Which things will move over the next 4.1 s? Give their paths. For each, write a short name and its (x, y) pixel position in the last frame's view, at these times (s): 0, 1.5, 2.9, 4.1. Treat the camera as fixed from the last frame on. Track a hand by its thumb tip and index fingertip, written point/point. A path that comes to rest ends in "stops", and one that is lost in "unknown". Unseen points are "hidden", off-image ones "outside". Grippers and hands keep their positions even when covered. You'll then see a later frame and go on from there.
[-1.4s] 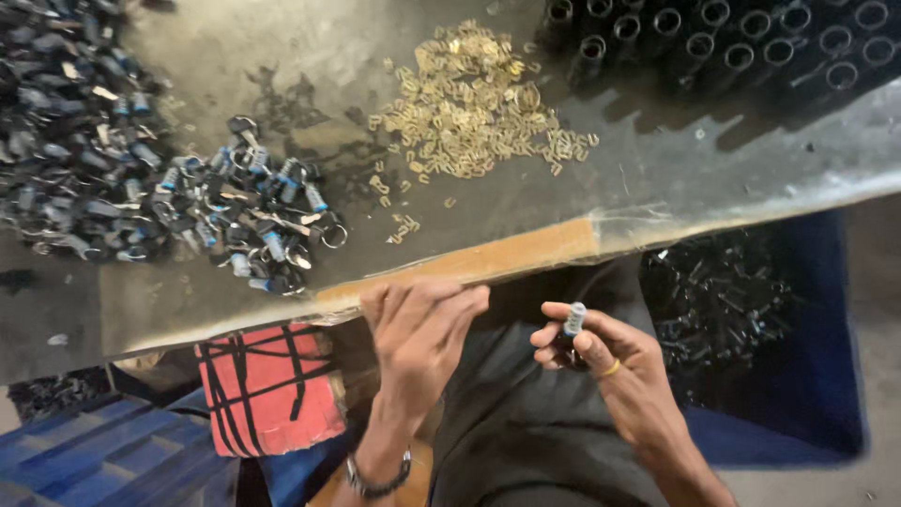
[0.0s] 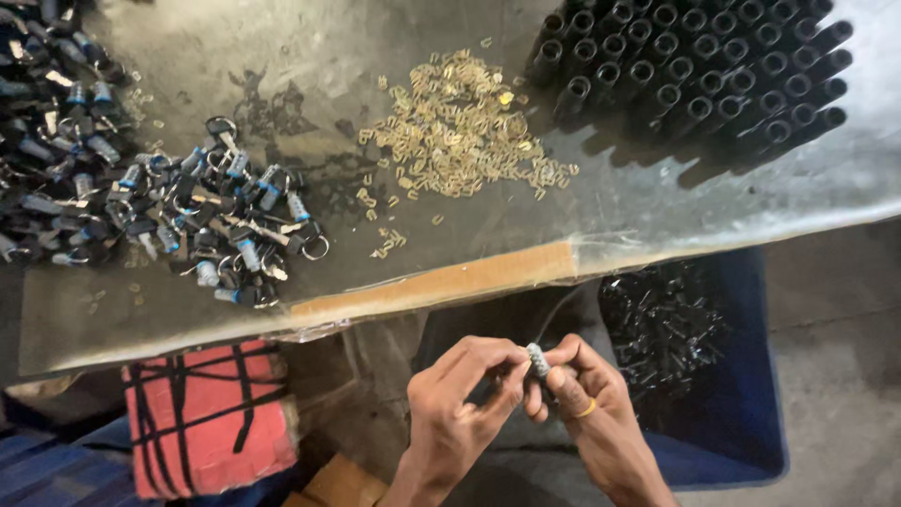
grey lock cylinder with keys: (538, 362) (465, 325) hidden (587, 357)
black tubular lock housing: (821, 125) (782, 166) (586, 337) (617, 361)
left hand: (520, 367)/(514, 359) (468, 325)/(471, 313) unknown
right hand: (550, 374)/(540, 372) (742, 171)/(793, 160) (610, 316)/(595, 306) (629, 326)/(622, 333)

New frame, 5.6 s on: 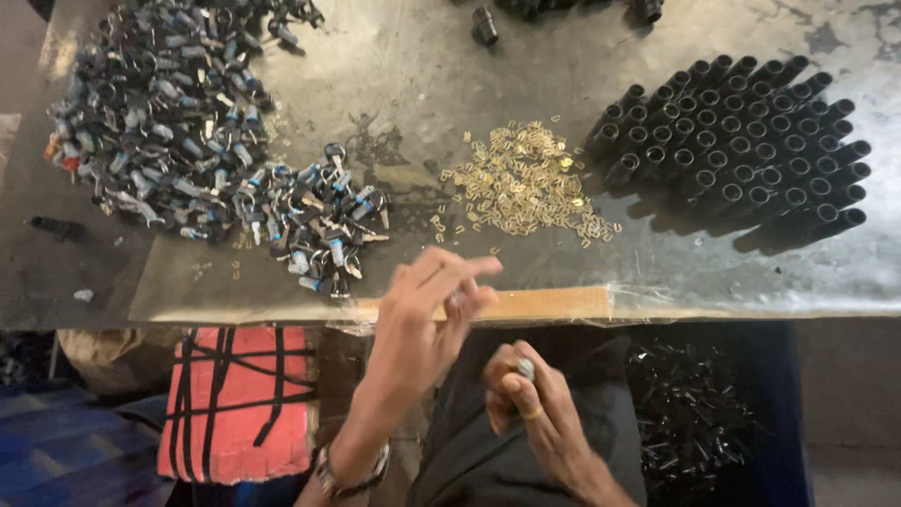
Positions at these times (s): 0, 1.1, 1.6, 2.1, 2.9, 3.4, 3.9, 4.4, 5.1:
grey lock cylinder with keys: (525, 370) (588, 366) (583, 368) (588, 367) (582, 366) (581, 368) (593, 378) (588, 387) (586, 388)
small brass U-shaped clip: hidden hidden hidden hidden (550, 367) (555, 381) (566, 382) (580, 383) (582, 384)
left hand: (506, 318)/(499, 272) (526, 352)/(524, 343) (551, 375)/(534, 373) (537, 369)/(533, 363) (539, 367)/(541, 361) (543, 375)/(545, 367) (548, 377)/(551, 373) (567, 385)/(568, 374) (574, 393)/(572, 376)
right hand: (508, 374)/(492, 383) (608, 372)/(579, 369) (587, 382)/(575, 369) (592, 381)/(582, 367) (584, 379)/(575, 369) (584, 379)/(573, 370) (594, 396)/(582, 383) (599, 406)/(588, 399) (587, 404)/(584, 399)

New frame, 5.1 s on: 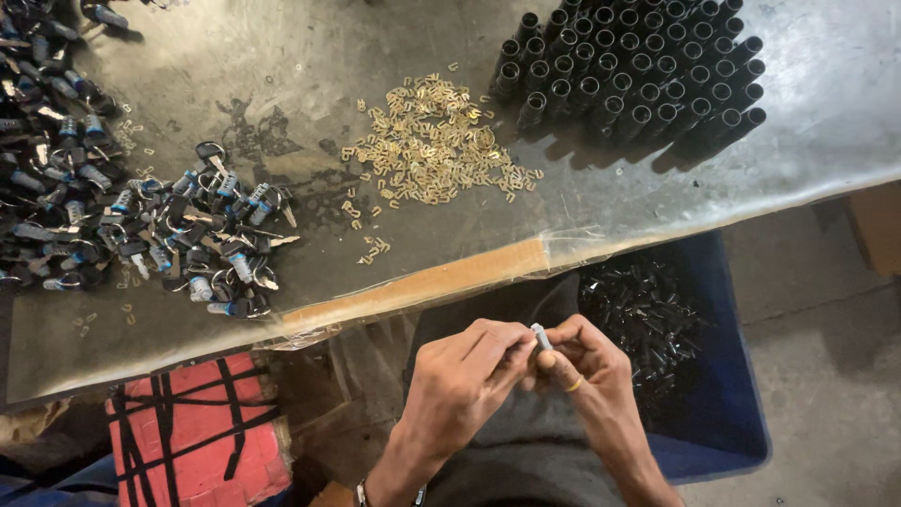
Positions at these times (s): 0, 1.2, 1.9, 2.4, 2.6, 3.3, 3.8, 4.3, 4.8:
grey lock cylinder with keys: (541, 338) (544, 343) (541, 343) (552, 342) (553, 338) (547, 340) (547, 340) (497, 353) (481, 336)
left hand: (528, 350)/(522, 335) (530, 348)/(525, 337) (526, 345)/(516, 334) (513, 338)/(505, 329) (509, 338)/(501, 329) (532, 341)/(525, 331) (532, 343)/(528, 330) (495, 356)/(506, 346) (491, 331)/(494, 323)
right hand: (544, 354)/(541, 348) (558, 359)/(546, 356) (556, 351)/(546, 360) (545, 358)/(545, 347) (558, 351)/(535, 349) (568, 345)/(527, 361) (568, 347)/(531, 365) (659, 277)/(665, 278) (718, 140)/(744, 121)

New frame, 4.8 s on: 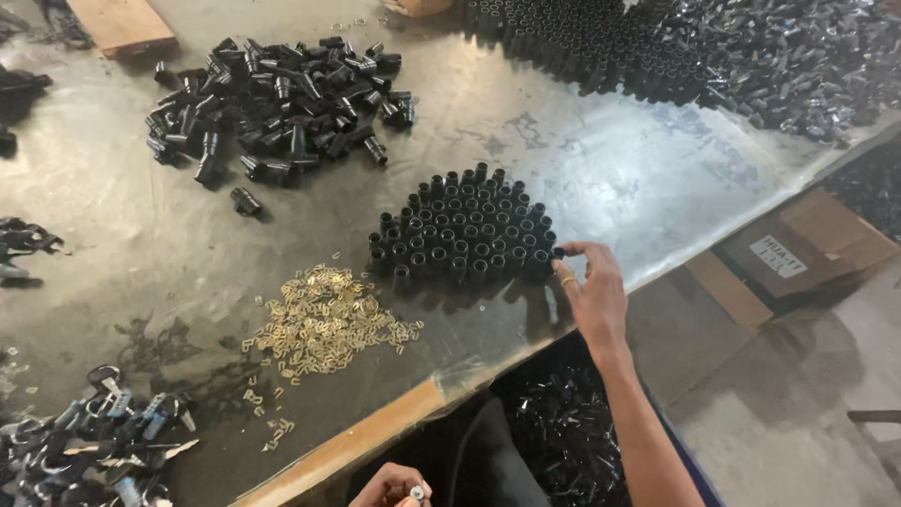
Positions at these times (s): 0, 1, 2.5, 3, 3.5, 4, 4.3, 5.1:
grey lock cylinder with keys: (418, 494) (454, 481) hidden hidden hidden hidden hidden hidden
grey lock cylinder with keys: hidden hidden hidden (175, 402) (324, 457) (453, 505) (466, 492) (459, 445)
black tubular lock housing: (556, 261) (494, 451) (609, 417) hidden hidden hidden hidden hidden
left hand: (426, 486)/(429, 476) (441, 497)/outside (397, 505)/(391, 480) (175, 406)/(174, 390) (350, 488)/(341, 462) (336, 488)/(294, 453) (335, 482)/(295, 442) (411, 468)/(410, 460)
right hand: (556, 266)/(568, 249) (525, 424)/(522, 433) (598, 419)/(614, 405) (449, 478)/(443, 463) (421, 475)/(408, 498) outside/(447, 495) outside/(454, 482) (470, 436)/(453, 437)

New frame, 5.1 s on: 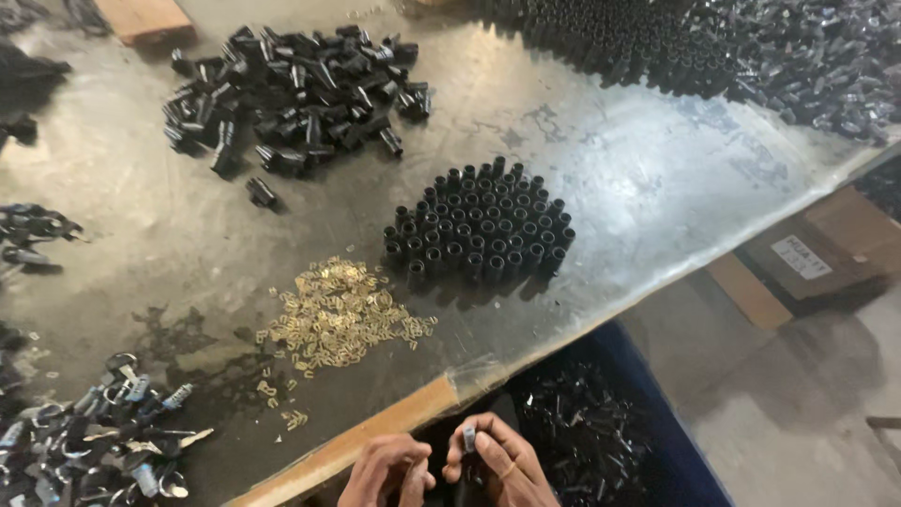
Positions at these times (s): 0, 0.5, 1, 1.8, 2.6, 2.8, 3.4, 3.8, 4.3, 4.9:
grey lock cylinder with keys: (469, 441) (471, 467) (484, 469) (469, 477) (452, 489) (446, 479) (430, 450) (421, 435) (426, 453) (430, 454)
black tubular lock housing: (555, 259) (555, 259) (555, 259) (555, 259) (555, 259) (555, 259) (560, 269) (569, 341) (505, 422) (482, 446)
left hand: (421, 462)/(420, 454) (450, 477)/(444, 470) (451, 486)/(442, 480) (451, 486)/(443, 475) (454, 483)/(455, 470) (439, 460)/(432, 458) (441, 439)/(445, 437) (420, 433)/(435, 414) (447, 453)/(469, 430) (417, 470)/(435, 501)
right hand: (480, 432)/(463, 432) (482, 471)/(472, 469) (476, 481)/(487, 459) (477, 491)/(477, 481) (467, 492)/(476, 446) (503, 415)/(504, 390) (544, 270)/(569, 251) (570, 349)/(557, 323) (529, 407)/(512, 402) (509, 411)/(497, 425)

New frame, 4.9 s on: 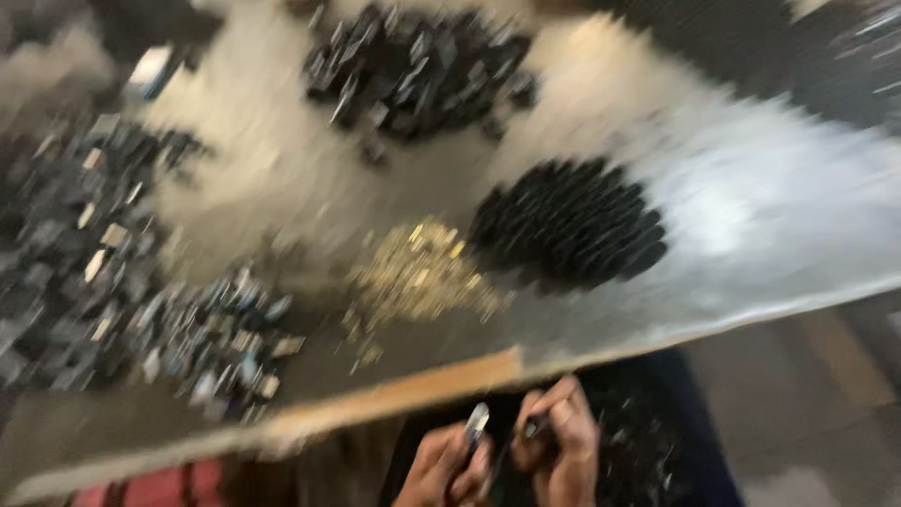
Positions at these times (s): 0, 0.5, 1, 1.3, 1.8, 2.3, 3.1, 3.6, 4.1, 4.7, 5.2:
grey lock cylinder with keys: (477, 422) (501, 438) (510, 448) (519, 463) (563, 478) hidden hidden hidden hidden hidden hidden
grey lock cylinder with keys: (277, 306) (277, 306) (277, 306) (277, 306) (277, 306) (283, 309) (490, 457) (476, 436) (480, 454) (493, 464) (495, 472)
black tubular lock housing: (535, 425) (527, 429) (533, 440) (528, 457) (588, 477) hidden hidden hidden hidden hidden hidden
left hand: (463, 433)/(473, 466) (492, 446)/(492, 483) (493, 464)/(477, 464) (503, 478)/(498, 473) (507, 497)/(498, 451) (288, 317)/(276, 301) (400, 418)/(366, 370) (427, 457)/(427, 450) (462, 459)/(453, 443) (475, 470)/(466, 455) (476, 471)/(468, 458)
right hand: (562, 404)/(546, 415) (558, 406)/(542, 416) (541, 420)/(548, 433) (534, 429)/(540, 435) (605, 480)/(599, 471) (586, 434)/(583, 422) (482, 466)/(461, 475) (479, 454)/(451, 441) (490, 473)/(493, 467) (501, 478)/(503, 475) (502, 492)/(508, 489)

